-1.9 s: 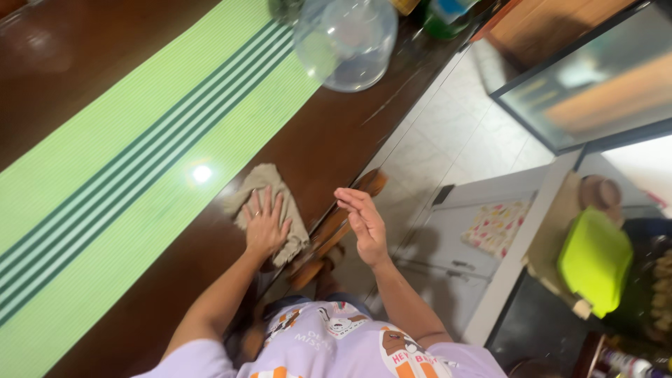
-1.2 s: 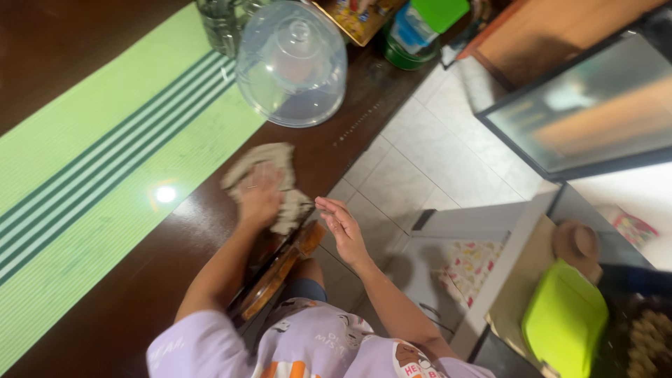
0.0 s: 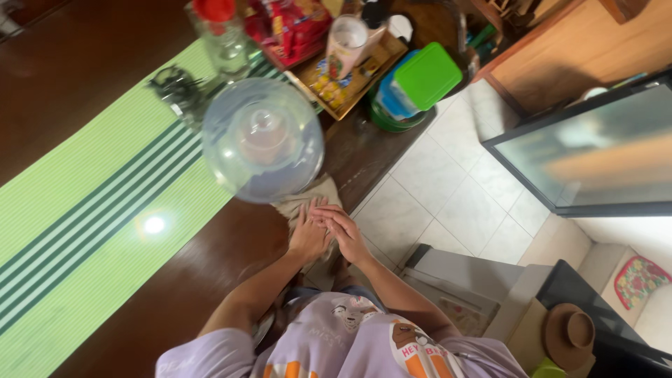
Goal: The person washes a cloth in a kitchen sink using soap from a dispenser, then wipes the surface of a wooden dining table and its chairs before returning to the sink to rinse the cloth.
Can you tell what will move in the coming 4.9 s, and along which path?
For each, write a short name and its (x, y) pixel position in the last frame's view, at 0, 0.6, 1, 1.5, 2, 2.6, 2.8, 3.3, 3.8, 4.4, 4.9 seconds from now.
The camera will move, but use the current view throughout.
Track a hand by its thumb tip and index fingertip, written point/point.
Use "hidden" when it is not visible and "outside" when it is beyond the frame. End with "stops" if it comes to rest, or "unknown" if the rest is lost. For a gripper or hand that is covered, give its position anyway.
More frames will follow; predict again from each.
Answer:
beige cloth: (312, 208) (363, 165) (359, 156) (386, 162) (238, 248) (273, 242) (252, 243) (123, 258) (189, 254) (210, 336) outside
left hand: (332, 233)/(331, 208) (378, 187)/(377, 166) (368, 149)/(357, 132) (395, 183)/(401, 166) (251, 247)/(243, 225) (268, 252)/(254, 235) (210, 281)/(187, 270) outside outside outside outside
right hand: (330, 221)/(317, 213) (416, 191)/(403, 186) (424, 185)/(412, 180) (412, 183)/(404, 176) (351, 219)/(341, 213) (279, 252)/(264, 231) (240, 258)/(224, 235) (100, 271)/(78, 245) (192, 272)/(160, 263) (234, 345)/(211, 359) outside

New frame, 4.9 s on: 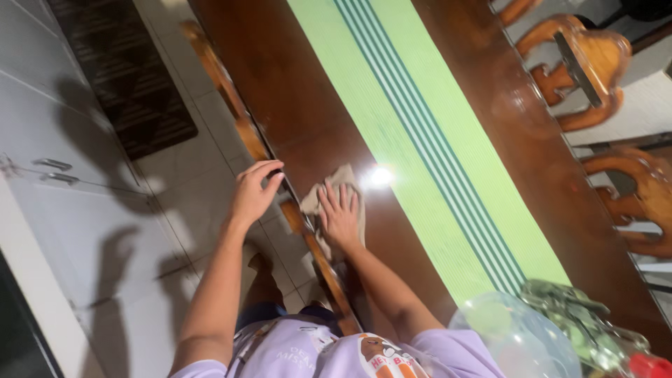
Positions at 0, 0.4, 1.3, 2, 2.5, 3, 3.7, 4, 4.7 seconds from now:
beige cloth: (336, 208) (277, 99) outside outside outside outside outside outside outside
left hand: (279, 175)/(279, 165) (163, 109)/(169, 112) outside outside outside outside outside outside outside
right hand: (321, 213)/(321, 189) (259, 111)/(253, 90) outside outside outside outside outside outside outside

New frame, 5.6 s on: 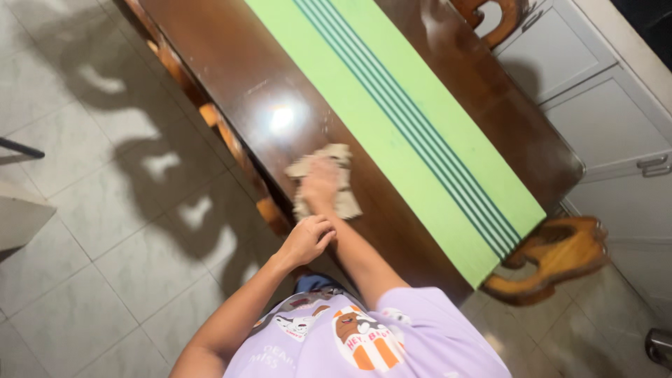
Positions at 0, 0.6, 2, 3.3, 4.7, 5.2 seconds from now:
beige cloth: (323, 183) (420, 233) (346, 111) (288, 140) outside (288, 57)
left hand: (332, 233)/(330, 232) (320, 102)/(319, 98) (306, 71)/(303, 66) (302, 94)/(298, 86) outside outside
right hand: (307, 175)/(316, 158) (418, 215)/(432, 199) (334, 102)/(348, 86) (269, 145)/(266, 128) outside (295, 38)/(312, 36)

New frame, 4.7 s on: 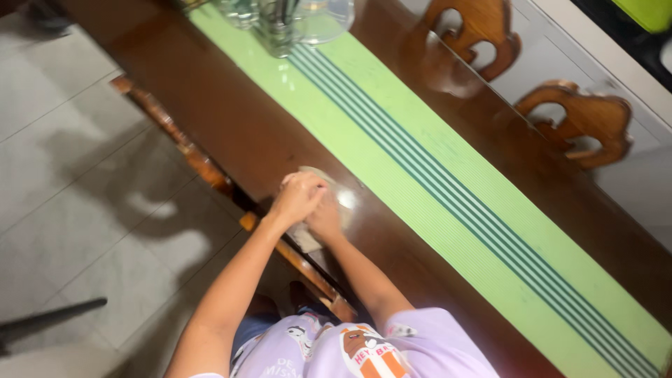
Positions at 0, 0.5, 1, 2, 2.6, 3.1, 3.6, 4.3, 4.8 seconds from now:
beige cloth: (315, 208) (425, 249) (382, 179) (342, 202) (362, 128) (301, 208) (228, 137) (104, 17) outside
left hand: (325, 190)/(325, 188) (328, 157)/(329, 155) (319, 165)/(320, 162) (303, 161)/(304, 158) (297, 152)/(297, 150) (287, 149)/(288, 147) (167, 88)/(170, 87) outside outside
right hand: (305, 211)/(309, 191) (428, 226)/(445, 222) (378, 174)/(386, 160) (335, 200)/(336, 181) (352, 117)/(359, 103) (286, 214)/(280, 193) (215, 148)/(211, 128) (95, 37)/(75, 16) outside

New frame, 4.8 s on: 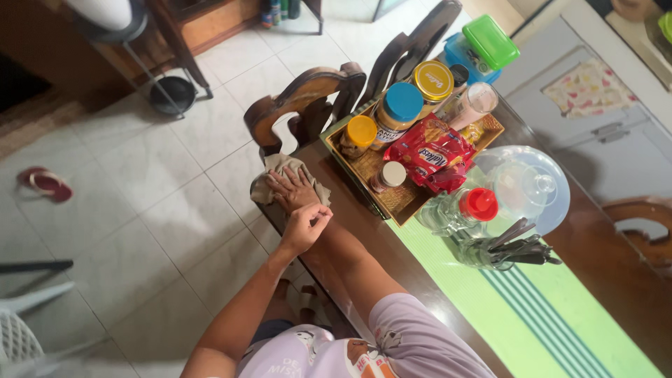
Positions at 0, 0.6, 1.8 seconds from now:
beige cloth: (290, 184) (334, 204) (515, 320)
left hand: (327, 217)/(327, 215) (326, 196)/(327, 195) (414, 290)/(415, 289)
right hand: (276, 199)/(267, 183) (321, 203)/(331, 181) (511, 304)/(529, 298)

